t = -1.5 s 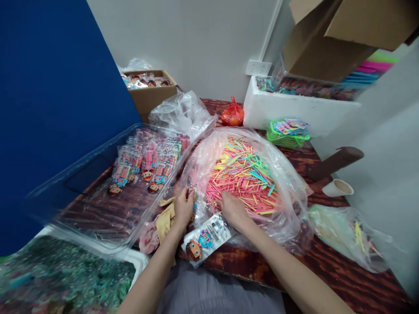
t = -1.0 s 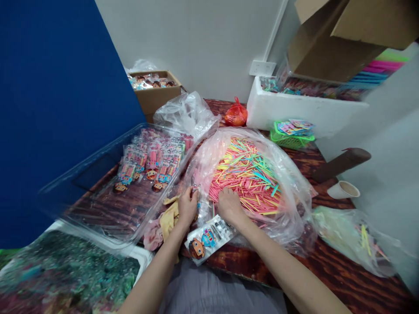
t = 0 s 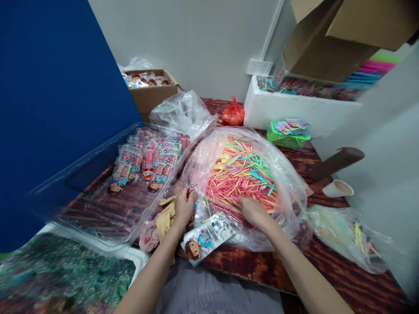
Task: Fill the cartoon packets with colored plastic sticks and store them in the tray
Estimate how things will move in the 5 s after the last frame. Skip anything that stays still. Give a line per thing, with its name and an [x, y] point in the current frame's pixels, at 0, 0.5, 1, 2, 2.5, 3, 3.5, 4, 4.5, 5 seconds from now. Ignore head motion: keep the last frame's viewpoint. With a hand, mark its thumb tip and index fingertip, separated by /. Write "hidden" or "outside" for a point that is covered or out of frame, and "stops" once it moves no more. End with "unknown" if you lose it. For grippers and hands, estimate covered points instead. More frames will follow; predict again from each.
cartoon packet: [208, 239] [208, 239] [208, 239] [208, 239] [208, 239] [208, 239] [208, 239] [212, 230] [200, 218] [213, 231]
bunch of pink and yellow plastic sticks: hidden hidden [256, 201] [255, 204] [246, 218] [247, 222] [248, 228] stops
left hand: [193, 191]/[195, 191] [193, 191]/[193, 190] [192, 189]/[187, 176] [203, 205]/[204, 199] [244, 203]/[240, 190] [263, 241]/[261, 212] [216, 229]/[213, 219] [213, 219]/[214, 222] [197, 204]/[197, 207] [216, 215]/[214, 218]
right hand: [238, 204]/[239, 208] [250, 206]/[248, 209] [254, 203]/[251, 206] [246, 203]/[250, 209] [236, 218]/[235, 219] unknown

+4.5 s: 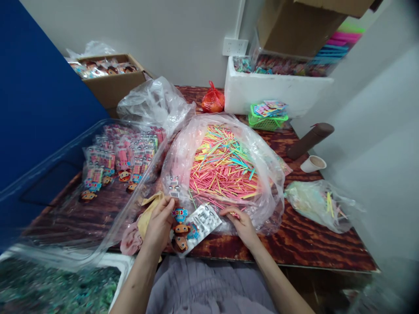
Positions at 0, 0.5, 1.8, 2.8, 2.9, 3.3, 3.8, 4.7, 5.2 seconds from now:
cartoon packet: [180, 214] [194, 224] [191, 229] [187, 233] [188, 234] [187, 233] [186, 236] [182, 237] [170, 238]
bunch of pink and yellow plastic sticks: [232, 215] [232, 214] [214, 214] [208, 218] [210, 219] [217, 210] [204, 201] [203, 207] [183, 224]
left hand: [175, 199]/[176, 203] [196, 208]/[196, 210] [194, 217]/[193, 222] [192, 215]/[190, 228] [192, 216]/[191, 230] [188, 217]/[192, 218] [191, 218]/[196, 223] [188, 218]/[196, 222] [181, 216]/[186, 211]
right hand: [226, 213]/[221, 215] [226, 213]/[221, 215] [207, 216]/[204, 221] [201, 221]/[197, 226] [201, 221]/[198, 227] [208, 209]/[206, 213] [207, 186]/[205, 190] [201, 196]/[198, 202] [190, 213]/[185, 211]

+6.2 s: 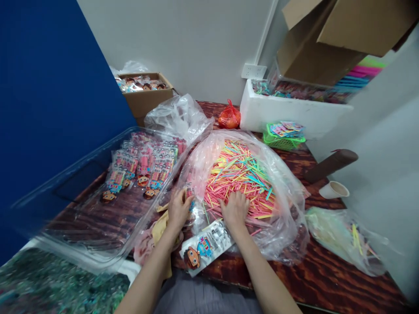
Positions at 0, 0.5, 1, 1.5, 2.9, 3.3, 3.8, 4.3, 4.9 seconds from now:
cartoon packet: [207, 245] [207, 245] [207, 245] [207, 245] [207, 245] [212, 240] [206, 236] [197, 235] [198, 240]
bunch of pink plastic sticks: hidden [237, 191] [239, 213] [236, 227] [247, 227] [247, 228] [246, 227] [254, 224] [254, 231]
left hand: [193, 195]/[191, 194] [189, 198]/[182, 184] [229, 217]/[222, 192] [232, 208]/[236, 199] [214, 237]/[212, 224] [207, 227]/[208, 233] [198, 222]/[200, 222] [191, 218]/[192, 219] [196, 223]/[198, 225]
right hand: [223, 198]/[230, 197] [234, 194]/[233, 198] [236, 202]/[236, 205] [234, 215]/[232, 215] [242, 226]/[236, 227] [241, 227]/[235, 227] [240, 226]/[234, 226] [252, 223]/[252, 229] [247, 225]/[248, 229]

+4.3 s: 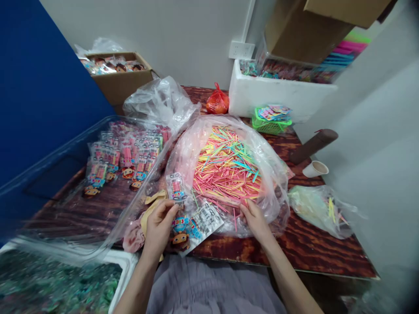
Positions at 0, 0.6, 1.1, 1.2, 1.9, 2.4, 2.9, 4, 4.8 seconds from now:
cartoon packet: [183, 221] [183, 225] [195, 228] [194, 228] [184, 225] [176, 227] [167, 211] [175, 190] [176, 188]
bunch of pink plastic sticks: [241, 206] [240, 212] [214, 186] [210, 188] [198, 199] [180, 218] hidden hidden hidden
left hand: [177, 205]/[178, 207] [183, 210]/[185, 211] [195, 212]/[198, 216] [194, 212]/[198, 218] [189, 210]/[193, 207] [178, 212]/[182, 207] [175, 193]/[174, 195] [176, 180]/[173, 170] [168, 191]/[169, 185]
right hand: [239, 205]/[238, 210] [233, 207]/[234, 211] [219, 175]/[218, 176] [213, 178]/[212, 179] [196, 202]/[195, 188] [186, 212]/[175, 210] [218, 195]/[214, 193] [218, 194]/[221, 190] [227, 187]/[224, 188]

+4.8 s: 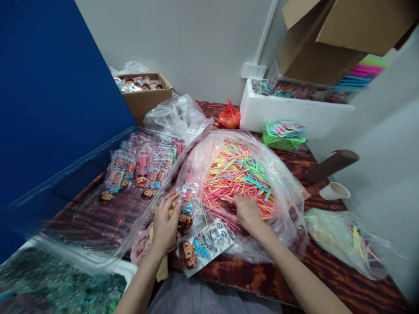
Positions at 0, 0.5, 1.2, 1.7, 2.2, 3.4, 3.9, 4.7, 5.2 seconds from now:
cartoon packet: [204, 247] [204, 247] [204, 247] [204, 247] [204, 247] [207, 232] [205, 232] [200, 240] [201, 237]
bunch of mostly yellow plastic sticks: hidden [234, 189] [241, 197] [235, 212] [238, 222] [251, 206] [242, 219] [234, 226] [254, 205]
left hand: [180, 203]/[181, 196] [188, 207]/[191, 200] [203, 214]/[207, 208] [233, 218]/[229, 194] [216, 231]/[220, 220] [198, 224]/[201, 223] [197, 217]/[195, 223] [197, 220]/[196, 228] [194, 223]/[193, 226]
right hand: [238, 203]/[235, 204] [235, 196]/[235, 200] [235, 198]/[233, 200] [232, 212]/[229, 209] [234, 223]/[230, 224] [247, 206]/[240, 201] [239, 218]/[230, 213] [228, 226]/[221, 225] [251, 206]/[250, 212]

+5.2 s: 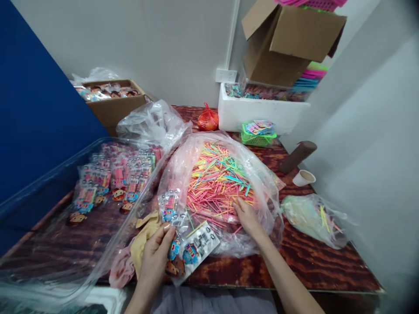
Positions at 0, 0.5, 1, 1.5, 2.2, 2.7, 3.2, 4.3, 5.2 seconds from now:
cartoon packet: [176, 243] [174, 248] [178, 246] [182, 256] [186, 258] [172, 253] [168, 240] [169, 209] [168, 211]
bunch of mostly yellow plastic sticks: [236, 201] [234, 202] [213, 208] [194, 214] [197, 219] [176, 236] hidden hidden hidden
left hand: [176, 230]/[176, 233] [173, 231]/[175, 234] [178, 232]/[181, 237] [182, 235]/[186, 245] [187, 237]/[191, 248] [178, 232]/[183, 226] [170, 230]/[177, 225] [169, 202]/[166, 193] [178, 214]/[177, 203]
right hand: [233, 204]/[233, 209] [229, 204]/[228, 207] [212, 199]/[210, 200] [194, 202]/[192, 204] [193, 211]/[188, 216] [186, 224]/[181, 223] [178, 230]/[170, 230] [228, 207]/[226, 205] [221, 201]/[225, 206]

